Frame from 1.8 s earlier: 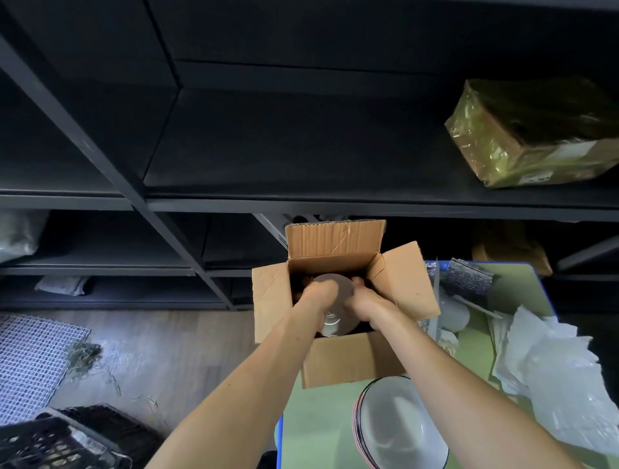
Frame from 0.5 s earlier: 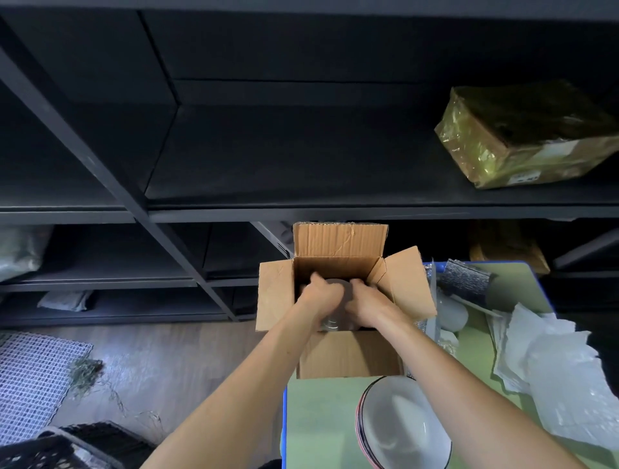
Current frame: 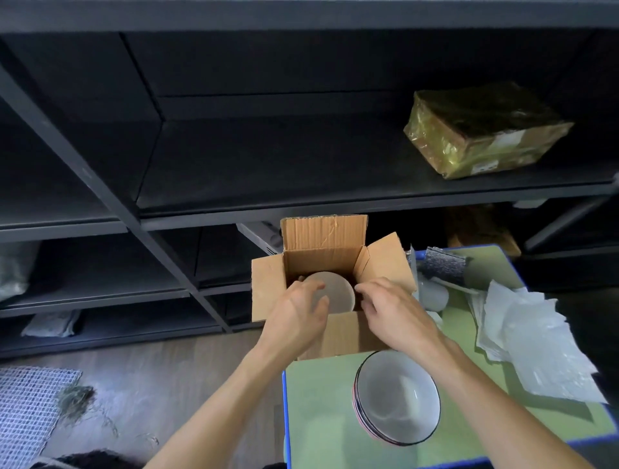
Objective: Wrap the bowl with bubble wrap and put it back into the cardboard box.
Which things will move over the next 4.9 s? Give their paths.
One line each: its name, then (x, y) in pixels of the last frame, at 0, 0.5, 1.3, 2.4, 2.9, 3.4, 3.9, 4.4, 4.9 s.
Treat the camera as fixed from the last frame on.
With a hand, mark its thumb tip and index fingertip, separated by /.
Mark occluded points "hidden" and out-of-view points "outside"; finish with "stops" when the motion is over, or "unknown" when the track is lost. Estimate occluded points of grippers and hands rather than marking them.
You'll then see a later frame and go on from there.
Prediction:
white bowl with black rim: (398, 397) (398, 397) (398, 397) (398, 397) (398, 397) (395, 393) (409, 385) (389, 328) (353, 319)
torn bubble wrap sheet: (549, 351) (549, 351) (536, 342) (453, 279) (374, 306) (322, 310) (328, 309) (327, 325) (316, 344)
left hand: (325, 292)/(324, 276) (409, 313)/(410, 298) (528, 321)/(504, 304) (417, 290)/(427, 275) (363, 284)/(363, 286) (296, 306)/(300, 303) (302, 305)/(308, 310) (324, 317)/(329, 313) (318, 306)/(329, 314)
right hand: (366, 298)/(355, 282) (432, 320)/(416, 301) (583, 382)/(571, 370) (504, 297)/(519, 295) (420, 290)/(413, 287) (396, 356)/(401, 346) (421, 346)/(418, 338) (406, 298)/(412, 309) (372, 290)/(358, 287)

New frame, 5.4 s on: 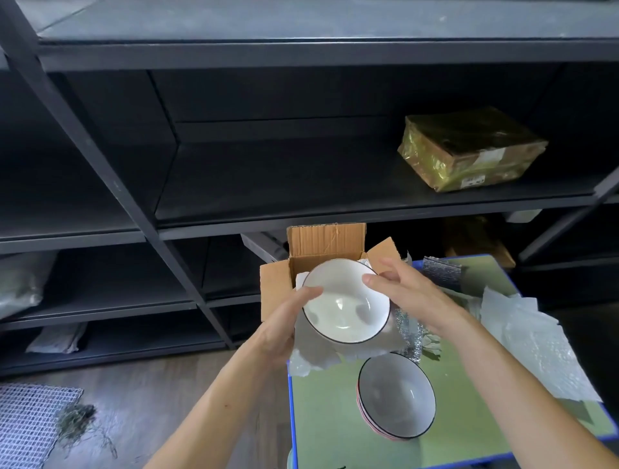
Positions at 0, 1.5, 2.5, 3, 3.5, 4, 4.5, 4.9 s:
white bowl with black rim: (346, 301) (334, 283) (328, 288) (329, 291) (329, 290) (328, 292) (330, 292) (332, 296)
torn bubble wrap sheet: (334, 343) (334, 313) hidden hidden hidden hidden hidden hidden
left hand: (323, 292)/(331, 295) (322, 265)/(307, 261) (332, 291)/(315, 271) (332, 300)/(314, 282) (330, 298)/(315, 282) (328, 300)/(314, 282) (329, 300)/(319, 284) (335, 298)/(331, 280)
right hand: (361, 277)/(373, 261) (355, 281)/(357, 269) unknown

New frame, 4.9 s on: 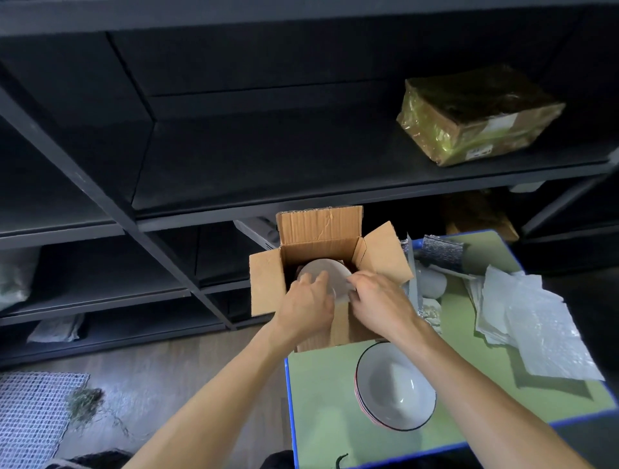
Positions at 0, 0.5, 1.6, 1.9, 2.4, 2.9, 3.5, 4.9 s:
white bowl with dark brown rim: (396, 386) (396, 386) (396, 386) (396, 386) (396, 386) (396, 386) (396, 386) (348, 310)
bubble wrap sheet: (551, 334) (551, 334) (536, 326) (534, 321) (454, 293) (353, 289) (332, 299) (332, 351)
left hand: (328, 290)/(324, 270) (426, 304)/(428, 299) (515, 338)/(512, 343) (504, 338)/(506, 335) (448, 296)/(439, 303) (328, 295)/(336, 301) (306, 304)/(308, 318) (306, 279)/(335, 286)
right hand: (355, 290)/(349, 280) (444, 308)/(434, 306) (592, 371)/(591, 366) (576, 343)/(568, 340) (504, 299)/(495, 296) (411, 341)/(404, 333) (416, 355)/(399, 341) (368, 283)/(367, 287)

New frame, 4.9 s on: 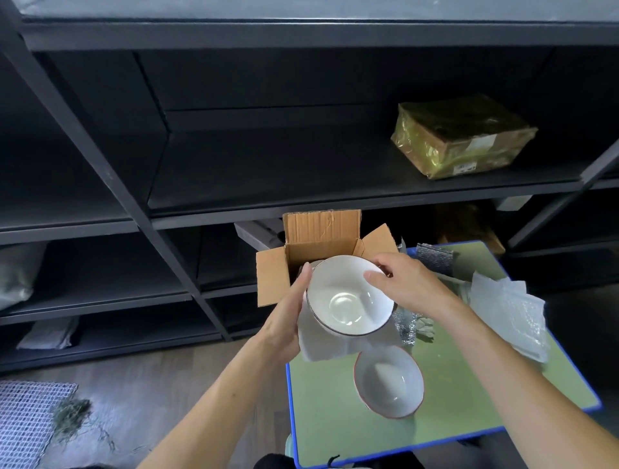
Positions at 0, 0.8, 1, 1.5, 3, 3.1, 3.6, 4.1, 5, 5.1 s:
white bowl with dark brown rim: (350, 295) (340, 280) (340, 273) (335, 251) (325, 276) stops
bubble wrap sheet: (334, 338) (329, 320) (333, 311) (331, 284) hidden hidden hidden hidden hidden hidden
left hand: (313, 267)/(337, 278) (317, 262)/(323, 265) (312, 247)/(322, 254) (315, 220)/(314, 233) (320, 276)/(301, 261) (316, 279)/(303, 254) (316, 295)/(307, 268) (312, 294)/(306, 267) (320, 296)/(307, 261) (319, 294)/(307, 260)
right hand: (368, 273)/(367, 277) (356, 261)/(352, 260) (362, 261)/(351, 260) (364, 255)/(343, 238) (352, 270)/(354, 251) (351, 274)/(351, 250) (346, 288)/(340, 266) (353, 283)/(336, 269) (357, 281)/(339, 254) (357, 280)/(338, 256)

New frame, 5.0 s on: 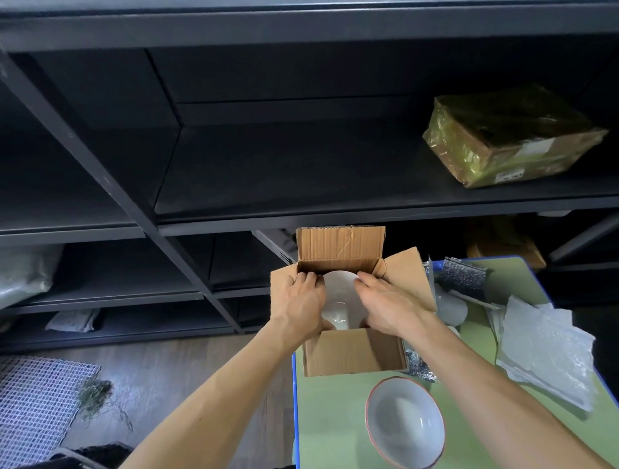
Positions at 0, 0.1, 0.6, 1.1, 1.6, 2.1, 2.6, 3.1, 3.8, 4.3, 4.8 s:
bubble wrap sheet: (547, 349) (547, 349) (547, 349) (547, 349) (547, 349) (547, 349) (552, 349) (543, 336) (472, 343) (455, 364) (454, 377)
left hand: (333, 319)/(321, 278) (332, 317)/(321, 277) (334, 320)/(323, 279) (344, 311)/(334, 283) (448, 352)/(442, 345) (523, 358)/(504, 344) (508, 340)/(500, 335) (489, 333)/(500, 335) (449, 373)/(452, 375) (382, 399)/(366, 385) (374, 402)/(370, 397)
right hand: (375, 306)/(356, 273) (375, 305)/(355, 275) (376, 303)/(356, 276) (375, 314)/(365, 298) (457, 351)/(445, 331) (584, 409)/(572, 389) outside/(602, 395) (587, 366)/(608, 388) (523, 351)/(544, 351) (506, 362)/(516, 364) (507, 373)/(520, 375)

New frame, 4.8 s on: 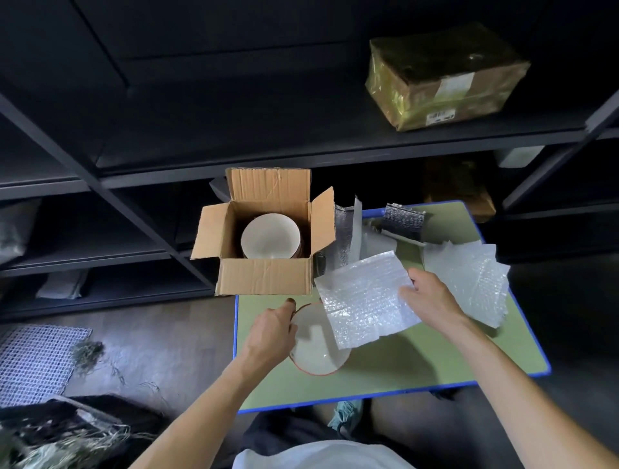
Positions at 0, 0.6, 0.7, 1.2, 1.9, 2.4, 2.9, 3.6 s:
white bowl with red rim: (318, 339) (372, 303) (384, 288) (394, 273) (378, 243) (293, 200) (264, 216) (273, 229)
bubble wrap sheet: (368, 300) (406, 274) (416, 277) (397, 308) (374, 279) (281, 242) (256, 250) (276, 256)
left hand: (291, 321)/(289, 318) (333, 283)/(337, 286) (345, 274)/(347, 274) (360, 263)/(361, 266) (340, 226)/(338, 229) (244, 175)/(253, 180) (227, 212)/(233, 220) (241, 225)/(246, 220)
right hand: (408, 291)/(415, 290) (438, 282)/(439, 287) (419, 286)/(416, 288) (430, 286)/(410, 267) (412, 244)/(390, 234) (325, 200)/(311, 197) (288, 210)/(282, 211) (291, 213)/(291, 216)

